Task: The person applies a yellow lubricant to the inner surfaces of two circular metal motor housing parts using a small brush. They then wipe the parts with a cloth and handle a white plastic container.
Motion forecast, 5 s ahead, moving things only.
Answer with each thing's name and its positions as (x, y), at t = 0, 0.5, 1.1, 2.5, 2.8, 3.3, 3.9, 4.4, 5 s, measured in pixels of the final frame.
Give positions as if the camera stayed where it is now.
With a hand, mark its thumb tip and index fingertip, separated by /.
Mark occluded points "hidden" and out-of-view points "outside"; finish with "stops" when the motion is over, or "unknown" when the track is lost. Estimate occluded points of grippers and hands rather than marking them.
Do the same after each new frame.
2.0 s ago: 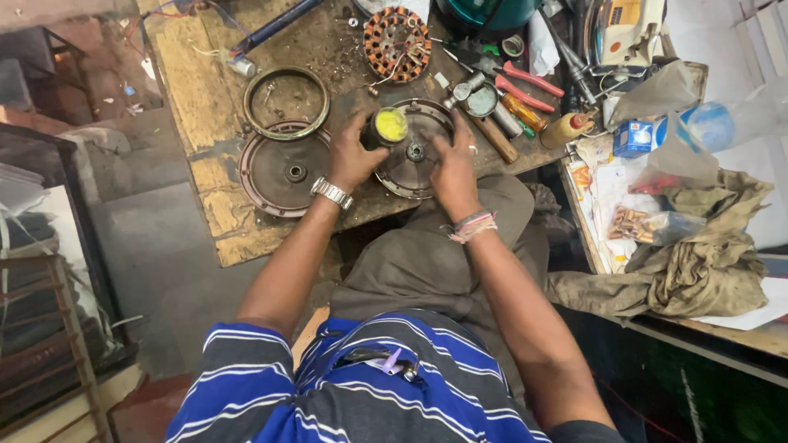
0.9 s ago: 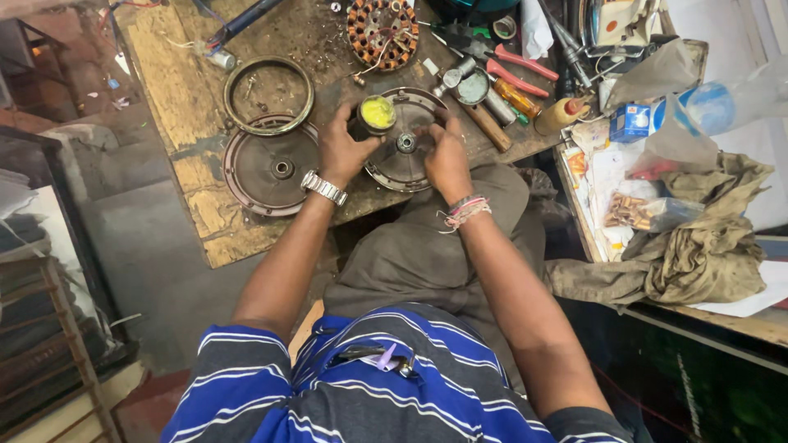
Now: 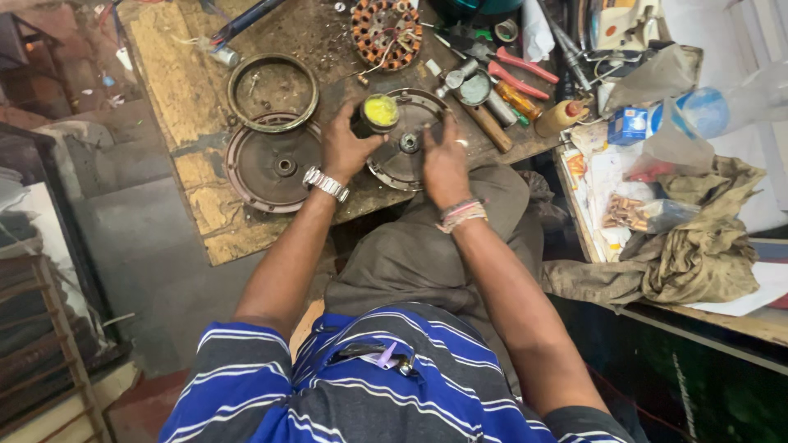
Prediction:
small dark jar of yellow grease: (376, 116) (376, 115) (376, 116) (352, 103) (359, 104) (366, 106) (377, 111) (407, 119) (376, 112)
round grey-green jar lid: (475, 89) (475, 89) (475, 89) (475, 89) (475, 89) (475, 89) (488, 95) (432, 118) (380, 106)
left hand: (385, 135)/(364, 102) (386, 137)/(366, 102) (385, 136)/(365, 101) (368, 125)/(334, 90) (374, 124)/(347, 90) (377, 127)/(350, 87) (387, 132)/(362, 90) (398, 143)/(389, 98) (387, 135)/(365, 91)
right hand: (432, 152)/(425, 125) (426, 157)/(414, 128) (424, 172)/(408, 147) (487, 110)/(523, 62) (485, 111)/(518, 63) (471, 115)/(506, 59) (474, 113)/(528, 61) (429, 147)/(449, 89) (448, 129)/(484, 87)

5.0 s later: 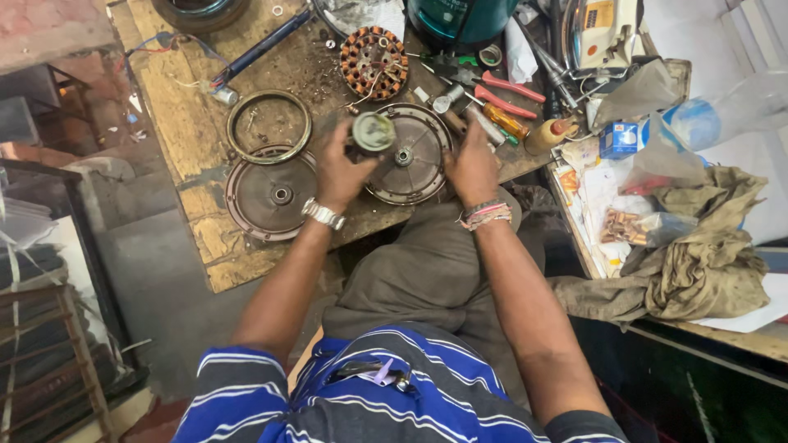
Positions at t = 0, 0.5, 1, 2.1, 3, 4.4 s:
small dark jar of yellow grease: (369, 138) (365, 151) (415, 145) (404, 154) (445, 156) (443, 158)
round grey-green jar lid: (373, 132) (367, 145) (418, 140) (403, 152) (444, 152) (443, 157)
deep round metal motor housing: (404, 154) (460, 132) (496, 97) stops
shallow round motor cover with pinkish rim: (277, 194) (277, 194) (277, 194) (282, 197) (378, 157) (377, 173)
left hand: (381, 159)/(358, 119) (382, 170)/(352, 140) (423, 163)/(397, 127) (328, 221)/(323, 205) (350, 178)/(320, 154) (347, 175)/(318, 147)
right hand: (441, 149)/(471, 108) (499, 149)/(545, 132) (472, 164)/(509, 136) (396, 172)/(408, 110) (436, 153)/(457, 129) (431, 103)/(425, 75)

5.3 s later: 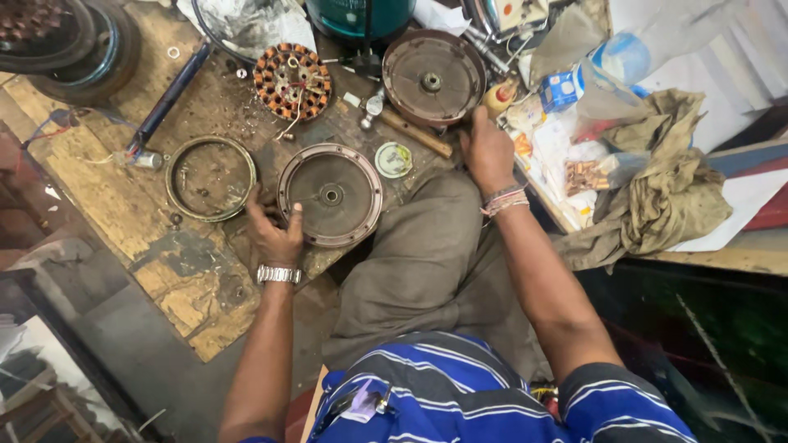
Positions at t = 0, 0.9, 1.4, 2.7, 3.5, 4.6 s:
small green-handled screwdriver: hidden (458, 133) (464, 133) (340, 182) (340, 181) (335, 186)
left hand: (298, 206)/(257, 185) (298, 202)/(268, 187) (293, 193)/(267, 178) (284, 171)/(285, 166) stops
right hand: (461, 137)/(477, 120) (478, 143)/(495, 131) (472, 141)/(486, 116) (338, 198)/(332, 174) (340, 197)/(335, 171) (339, 199)/(330, 177)

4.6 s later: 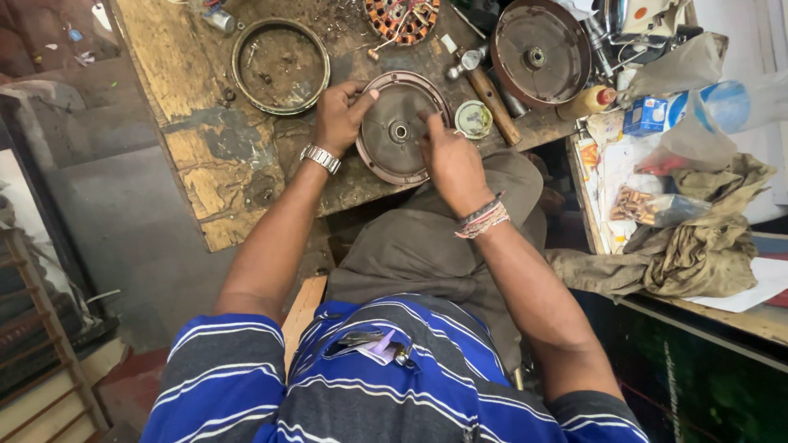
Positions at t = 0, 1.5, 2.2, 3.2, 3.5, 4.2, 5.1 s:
small green-handled screwdriver: (426, 129) hidden hidden hidden hidden hidden (504, 110)
left hand: (375, 92)/(375, 89) (377, 96)/(376, 74) (374, 99)/(372, 79) (379, 103)/(373, 84) (377, 104)/(372, 86) (371, 91)/(361, 76) (367, 99)/(357, 77)
right hand: (422, 144)/(425, 118) (422, 145)/(414, 119) (406, 162)/(405, 147) (406, 146)/(410, 135) (394, 150)/(414, 128) (404, 160)/(403, 144) (522, 130)/(541, 97)

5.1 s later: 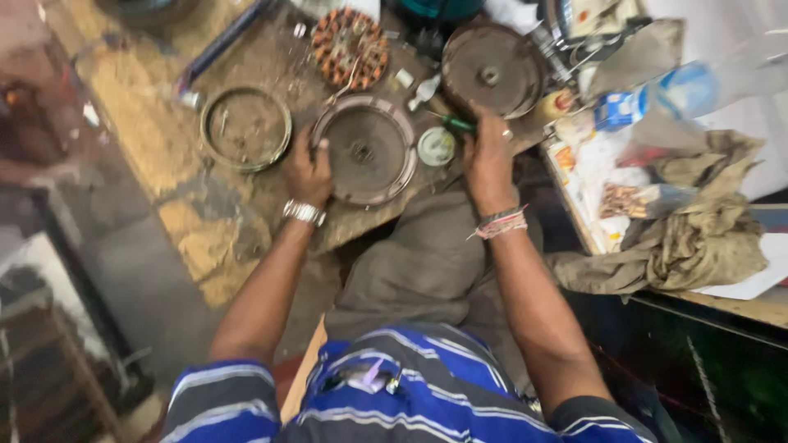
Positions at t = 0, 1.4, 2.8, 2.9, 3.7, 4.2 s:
small oil bottle with red cap: (554, 106) (394, 160) (401, 159) (407, 156) (579, 110) (545, 101)
small green-handled screwdriver: (453, 122) hidden hidden hidden (459, 142) (459, 142)
left hand: (324, 142)/(312, 124) (322, 147)/(309, 132) (322, 149)/(310, 135) (323, 149)/(310, 134) (354, 163)/(356, 152) (368, 168)/(365, 148)
right hand: (471, 137)/(477, 104) (391, 172)/(417, 125) (398, 170)/(420, 130) (406, 168)/(437, 128) (562, 138)/(620, 111) (535, 138)/(589, 120)

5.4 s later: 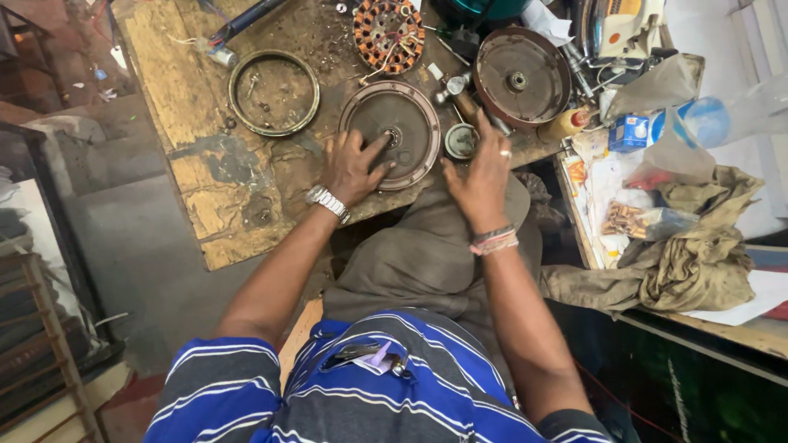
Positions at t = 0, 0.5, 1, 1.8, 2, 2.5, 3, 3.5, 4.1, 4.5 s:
small dark jar of yellow grease: (461, 143) (460, 142) (473, 140) (411, 143) (400, 140) (393, 129) (397, 129) (350, 124) stops
round grey-green jar lid: (462, 141) (459, 141) (474, 138) (429, 146) (432, 142) (457, 143) stops
left hand: (387, 169)/(384, 141) (388, 170)/(388, 140) (391, 165)/(384, 128) (392, 133)/(397, 126) (392, 129)/(397, 125) (369, 113)/(379, 113) (373, 109)/(380, 112) (325, 108)/(332, 105) stops
right hand: (444, 164)/(483, 113) (451, 169)/(480, 102) (456, 159)/(504, 100) (405, 169)/(458, 98) (415, 165)/(478, 100) (466, 156)/(453, 118) (438, 161)/(428, 137) (426, 145)/(410, 126) (416, 151)/(404, 124) (420, 160)/(395, 133)

